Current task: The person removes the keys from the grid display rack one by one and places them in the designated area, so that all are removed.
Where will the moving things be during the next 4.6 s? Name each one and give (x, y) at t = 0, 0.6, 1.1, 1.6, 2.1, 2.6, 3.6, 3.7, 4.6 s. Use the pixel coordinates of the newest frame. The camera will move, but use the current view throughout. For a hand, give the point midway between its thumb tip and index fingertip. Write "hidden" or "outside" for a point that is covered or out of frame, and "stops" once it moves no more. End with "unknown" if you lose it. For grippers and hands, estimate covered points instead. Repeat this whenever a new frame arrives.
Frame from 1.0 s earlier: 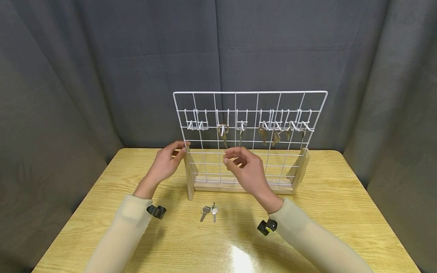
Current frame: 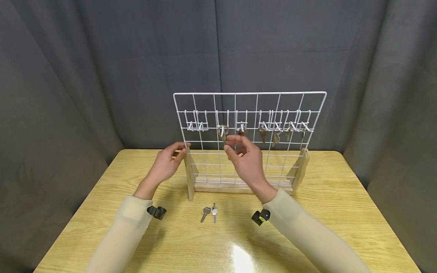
metal key on a ring: (223, 135) (222, 135) (220, 135) (219, 136) (219, 138) (221, 140) (220, 144) (220, 145) (218, 156)
right hand: (226, 142) (224, 139) (221, 139) (220, 140) (221, 141) (222, 142) (223, 147) (223, 147) (220, 154)

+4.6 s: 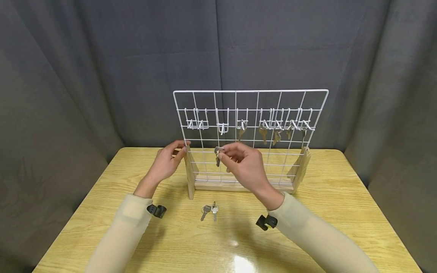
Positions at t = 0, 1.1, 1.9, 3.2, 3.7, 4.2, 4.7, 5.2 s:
metal key on a ring: (218, 155) (222, 172) (224, 185) (223, 208) (225, 210) (225, 210) (226, 209) (222, 208)
right hand: (220, 153) (224, 167) (226, 180) (226, 198) (227, 202) stops

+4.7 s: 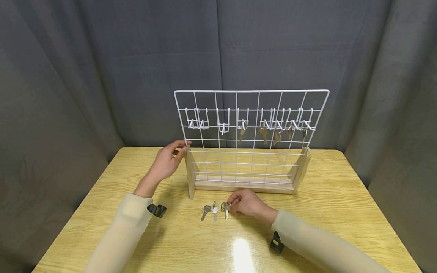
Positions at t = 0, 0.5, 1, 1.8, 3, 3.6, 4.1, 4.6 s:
right hand: (229, 203) (230, 203) (232, 198) (233, 187) (238, 172) (242, 161) (244, 151) (245, 143)

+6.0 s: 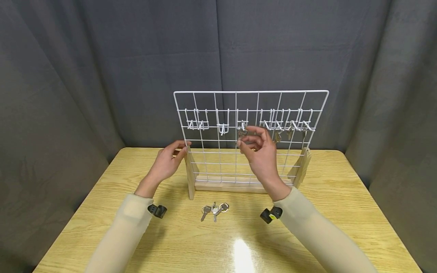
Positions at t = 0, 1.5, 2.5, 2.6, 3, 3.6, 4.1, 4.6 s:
metal key on a ring: (241, 136) (242, 140) (235, 156) (235, 160) (235, 168) (234, 180) (233, 191) (233, 198)
right hand: (241, 135) (244, 138) (237, 153) (236, 155) (237, 163) (235, 174) (235, 184) (235, 191)

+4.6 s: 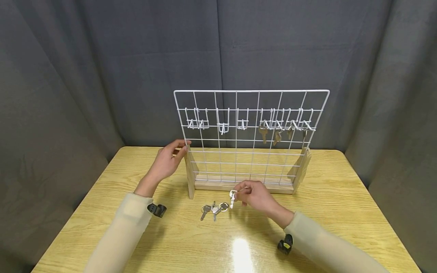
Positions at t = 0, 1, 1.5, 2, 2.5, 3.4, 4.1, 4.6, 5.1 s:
metal key on a ring: (233, 198) (235, 211) stops
right hand: (234, 191) (236, 202) (236, 203) (237, 204) (239, 201) (243, 190) (245, 183) (248, 175) (252, 167)

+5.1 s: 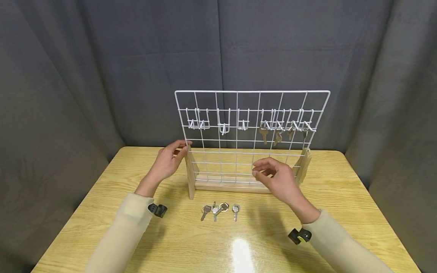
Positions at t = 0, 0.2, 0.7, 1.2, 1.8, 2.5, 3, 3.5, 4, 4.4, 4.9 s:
metal key on a ring: (264, 133) (264, 133) (264, 133) (264, 133) (263, 133) (262, 133) (262, 136) (262, 136) (264, 139) (266, 140) (267, 141)
right hand: (252, 167) (254, 163) (259, 152) (262, 144) (264, 138) (261, 134) (261, 135) (261, 135) (263, 137) (266, 139) (268, 140)

